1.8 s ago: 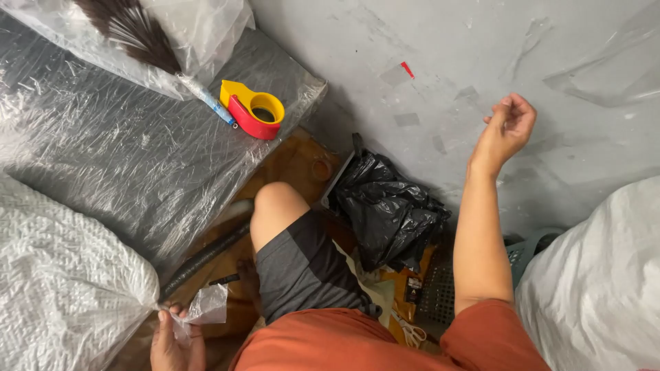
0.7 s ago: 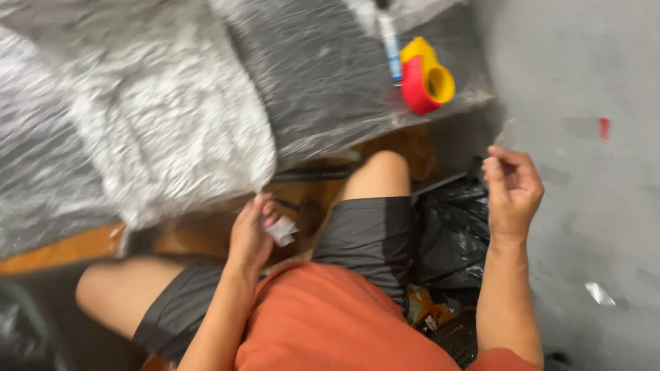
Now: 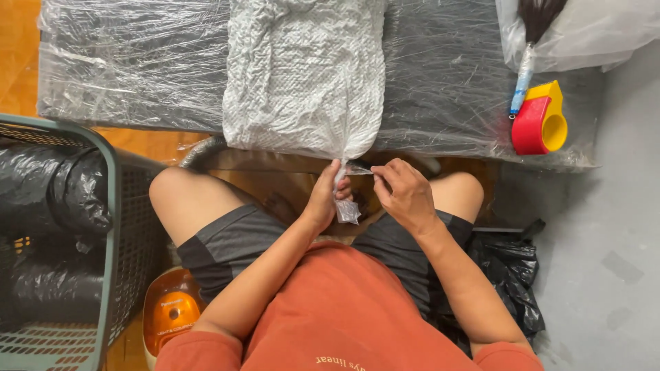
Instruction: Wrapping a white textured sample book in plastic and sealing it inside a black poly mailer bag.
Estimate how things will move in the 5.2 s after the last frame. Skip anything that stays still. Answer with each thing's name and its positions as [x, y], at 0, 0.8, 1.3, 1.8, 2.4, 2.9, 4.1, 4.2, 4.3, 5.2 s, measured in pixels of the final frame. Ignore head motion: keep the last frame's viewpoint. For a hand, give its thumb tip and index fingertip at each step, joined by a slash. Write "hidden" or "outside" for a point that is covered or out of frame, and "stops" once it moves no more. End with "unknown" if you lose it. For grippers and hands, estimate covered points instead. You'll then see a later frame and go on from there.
strip of clear tape: [358, 171] [359, 171] [359, 171] [357, 169] [350, 168] [336, 169] [337, 168] [348, 167] [350, 168] [339, 168]
left hand: [334, 157]/[346, 172] [346, 174]/[349, 174] [340, 167]/[346, 172] [343, 168]/[348, 177] [338, 166]/[351, 182] [336, 165]/[351, 176] [340, 172]/[346, 171] [340, 173]/[344, 170] [340, 173]/[343, 171] [335, 168]/[340, 170]
right hand: [379, 174]/[374, 172] [378, 175]/[374, 170] [372, 177]/[370, 170] [367, 171]/[366, 167] [357, 166]/[353, 163] [339, 167]/[336, 164] [346, 170]/[347, 167] [365, 169]/[365, 168] [367, 169]/[366, 168] [328, 168]/[321, 171]

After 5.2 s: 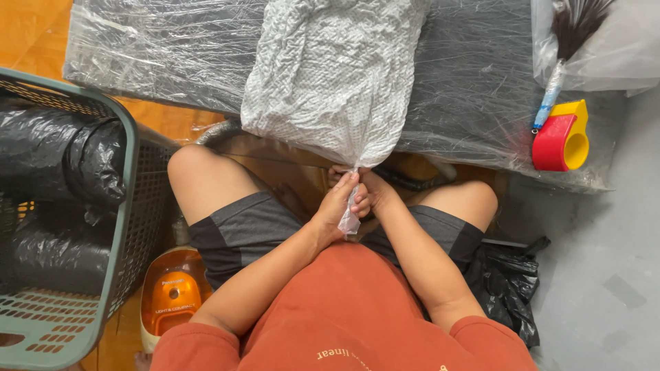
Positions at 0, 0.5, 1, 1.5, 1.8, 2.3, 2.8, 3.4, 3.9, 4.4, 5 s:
white textured pad in clear plastic bag: [334, 72] [330, 69] [325, 72] [332, 67] [330, 60] [332, 54] [329, 47] [335, 31] [338, 31] [342, 24] [344, 14]
strip of clear tape: [353, 171] [356, 166] [360, 168] [369, 164] hidden hidden hidden hidden hidden hidden hidden
left hand: [355, 171]/[360, 174] [354, 173]/[365, 177] [354, 174]/[364, 180] [359, 171]/[357, 169] [351, 160]/[345, 146] [353, 139]/[355, 131] [345, 142]/[352, 127] [352, 139]/[346, 132] [350, 140]/[347, 119] [338, 145]/[339, 125] [330, 113]/[342, 80]
right hand: [342, 170]/[333, 172] [348, 179]/[352, 163] [365, 171]/[364, 169] [381, 168]/[381, 168] [381, 165]/[381, 164] [383, 158]/[382, 159] [384, 149]/[385, 150] [351, 163]/[370, 134] [349, 142]/[357, 120] [370, 102]/[377, 115] [380, 86]/[382, 104]

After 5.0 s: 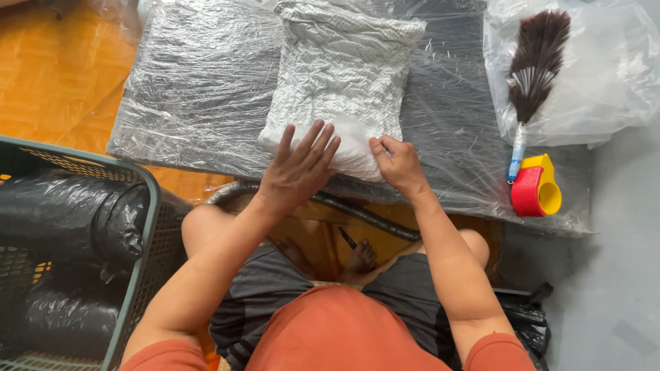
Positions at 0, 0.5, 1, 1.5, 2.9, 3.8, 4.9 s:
white textured pad in clear plastic bag: [340, 91] [341, 86] [341, 87] [337, 84] [342, 91] [349, 122] [349, 120]
left hand: [332, 162]/[340, 136] [343, 167]/[355, 124] [348, 179]/[348, 137] [349, 170]/[343, 137] [333, 159]/[334, 115] [350, 187]/[339, 156] [357, 147]/[337, 134]
right hand: [372, 141]/[375, 156] [373, 139]/[374, 154] [367, 141]/[373, 155] [359, 130]/[372, 136] [355, 161]/[367, 125] [374, 175]/[382, 153] [376, 143]/[377, 147]

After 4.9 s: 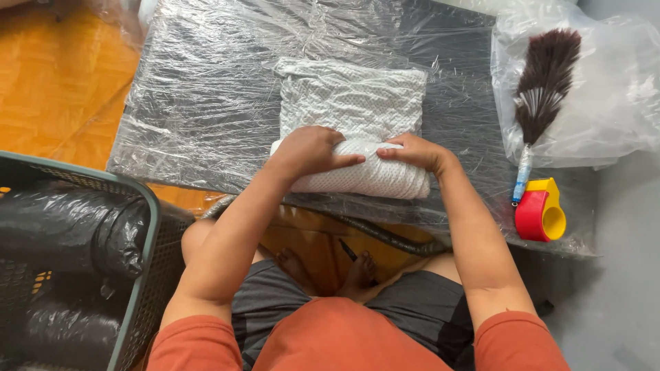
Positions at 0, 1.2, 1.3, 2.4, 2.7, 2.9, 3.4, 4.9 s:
white textured pad in clear plastic bag: [352, 132] [346, 149] [348, 153] [353, 144] [350, 139] [347, 134] [350, 125] [356, 138]
left hand: [359, 160]/[339, 146] [362, 204]/[362, 155] [364, 207]/[359, 158] [375, 163]/[342, 130] [375, 144]/[343, 120] [371, 130]/[340, 115] [374, 93]/[345, 86] [375, 123]/[345, 109]
right hand: [378, 155]/[380, 159] [370, 207]/[381, 150] [369, 212]/[380, 153] [379, 181]/[378, 132] [377, 163]/[378, 124] [366, 146]/[369, 105] [369, 79]/[369, 103] [374, 112]/[379, 103]

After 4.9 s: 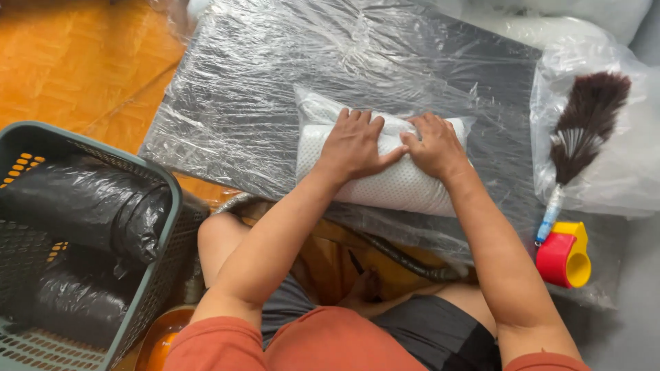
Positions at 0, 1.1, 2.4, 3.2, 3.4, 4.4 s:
white textured pad in clear plastic bag: [382, 160] [382, 193] [382, 196] [414, 179] [417, 185] [418, 191]
left hand: [405, 150]/[375, 130] [399, 192]/[380, 156] [375, 241]/[382, 172] [394, 215]/[422, 165] [396, 209]/[429, 180] [403, 210]/[433, 197]
right hand: [403, 136]/[408, 127] [400, 186]/[411, 166] [393, 178]/[405, 168] [415, 225]/[439, 170] [411, 218]/[436, 180] [410, 221]/[444, 188]

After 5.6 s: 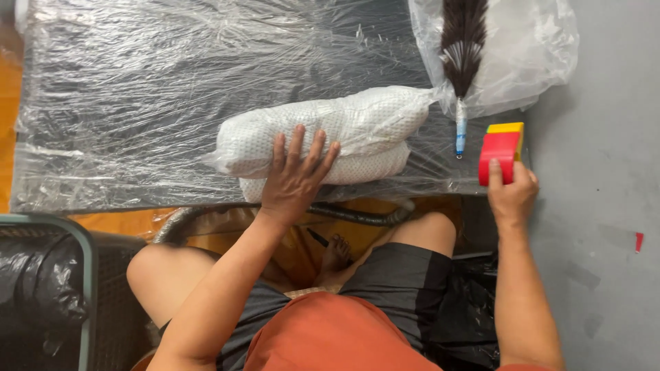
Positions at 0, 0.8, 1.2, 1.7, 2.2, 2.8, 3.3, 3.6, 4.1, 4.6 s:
white textured pad in clear plastic bag: [322, 142] [317, 140] [317, 140] [319, 140] [320, 141] [314, 138] [316, 134] [319, 125] [322, 125] [339, 148]
red and yellow tape dispenser: [501, 155] [356, 112] [341, 114] [339, 121] [340, 124] [334, 123] [337, 133] [348, 174] [356, 218] [357, 238]
left hand: [320, 166]/[336, 142] [315, 163]/[331, 139] [314, 161]/[329, 139] [318, 161]/[330, 142] [319, 162]/[331, 143] [305, 148]/[305, 125] [307, 142]/[306, 123] [320, 171]/[302, 114] [323, 160]/[323, 115] [331, 181]/[341, 166]
right hand: [491, 163]/[504, 175] [381, 82]/[375, 104] [354, 86]/[352, 105] [349, 96]/[345, 114] [351, 97]/[347, 115] [340, 112]/[335, 123] [343, 130]/[336, 138] [358, 178]/[349, 186] [364, 221]/[353, 228] [364, 239]/[355, 249]

